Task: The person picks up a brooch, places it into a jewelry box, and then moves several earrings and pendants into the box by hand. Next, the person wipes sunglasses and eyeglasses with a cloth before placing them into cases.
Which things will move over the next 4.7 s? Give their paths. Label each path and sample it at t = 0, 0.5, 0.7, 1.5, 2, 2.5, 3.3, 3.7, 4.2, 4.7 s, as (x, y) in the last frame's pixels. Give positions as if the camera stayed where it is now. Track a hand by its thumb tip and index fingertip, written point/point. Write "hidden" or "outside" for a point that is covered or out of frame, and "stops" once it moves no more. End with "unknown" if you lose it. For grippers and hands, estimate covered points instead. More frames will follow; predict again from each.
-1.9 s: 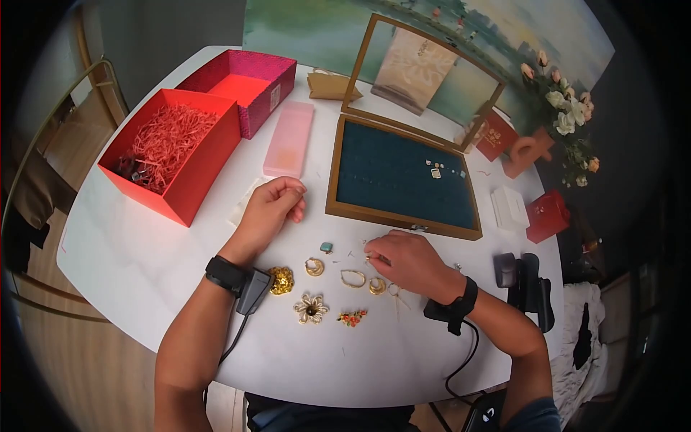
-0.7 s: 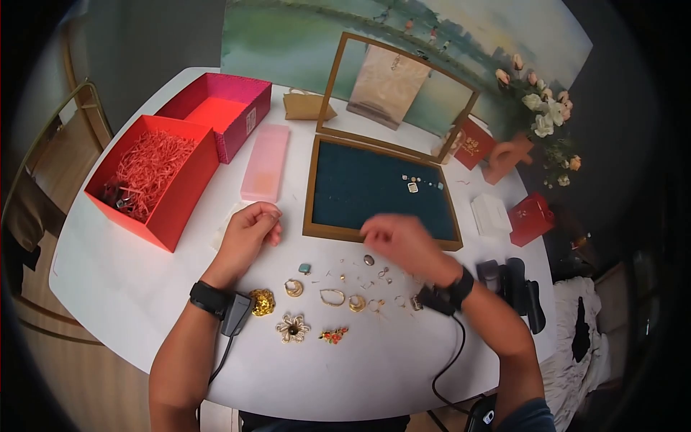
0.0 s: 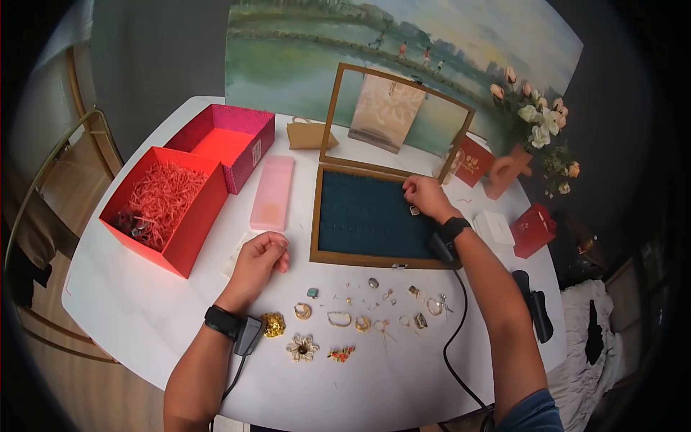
square gold-rimmed drop earring: (415, 211) (415, 211) (415, 211) (415, 211) (415, 211) (415, 211) (415, 210) (429, 204) (429, 283) (430, 286)
small square stud earring: (406, 194) (402, 291) (405, 297) hidden hidden hidden hidden hidden hidden hidden
right hand: (410, 194)/(408, 189) (408, 297)/(404, 291) (409, 301)/(406, 293) (401, 313)/(398, 306) (395, 311)/(392, 300) (418, 200)/(414, 190) (414, 202)/(414, 196) (434, 196)/(431, 192) (431, 287)/(430, 281) (421, 208)/(419, 199)

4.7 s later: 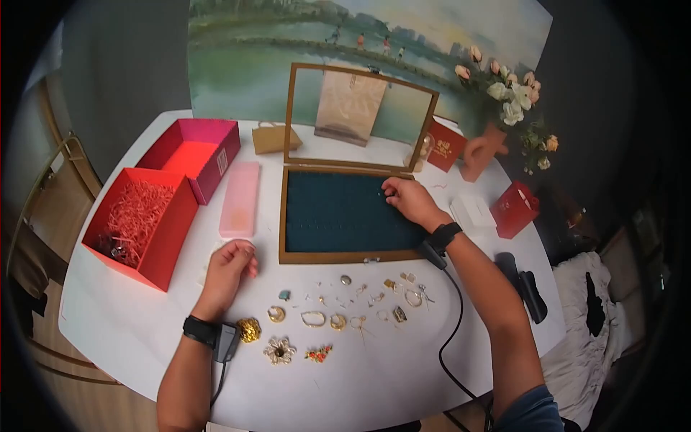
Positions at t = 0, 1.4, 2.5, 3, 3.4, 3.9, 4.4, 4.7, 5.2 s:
square gold-rimmed drop earring: (408, 278) hidden (400, 282) (401, 290) (396, 291) stops
rectangular gold earring: (390, 284) (390, 283) hidden hidden hidden (407, 276) stops
right hand: (390, 199)/(387, 189) (402, 290)/(398, 280) (404, 277)/(403, 276) (402, 284)/(401, 282) (393, 287)/(392, 284) (405, 317)/(402, 311) (418, 207)/(414, 199) (396, 193)/(392, 185) (391, 203)/(390, 200)

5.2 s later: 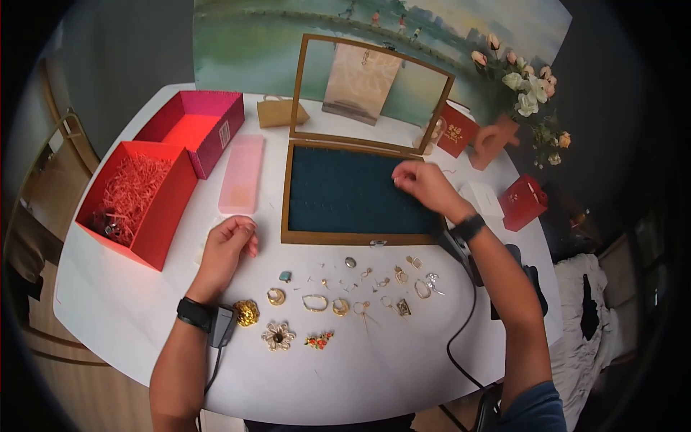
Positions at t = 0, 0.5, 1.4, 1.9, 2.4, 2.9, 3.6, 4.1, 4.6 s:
round white stud earring: (395, 180) (412, 257) hidden hidden hidden hidden hidden hidden hidden
tiny pearl stud earring: (413, 179) (413, 179) (404, 166) (409, 260) hidden hidden hidden hidden hidden
tiny silver stud earring: hidden (415, 179) (415, 179) (415, 179) (415, 179) (414, 162) (425, 282) hidden hidden
right hand: (402, 184)/(401, 181) (421, 256)/(415, 249) (410, 171)/(406, 165) (417, 264)/(412, 258) (426, 186)/(423, 175) (421, 171)/(418, 165) (427, 287)/(426, 276) (435, 233)/(433, 225) (419, 179)/(414, 171)

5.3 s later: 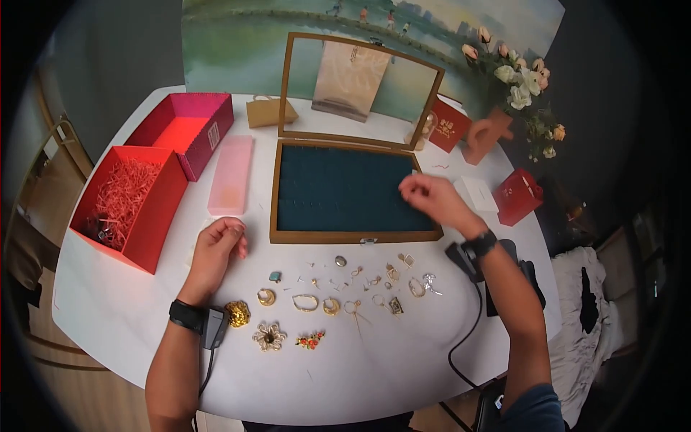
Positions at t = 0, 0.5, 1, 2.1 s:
green square earring: (415, 174) (415, 174) (410, 165) (429, 267)
right hand: (409, 198)/(403, 193) (431, 233)/(428, 226) (415, 176)/(410, 165) (428, 284)/(429, 272)

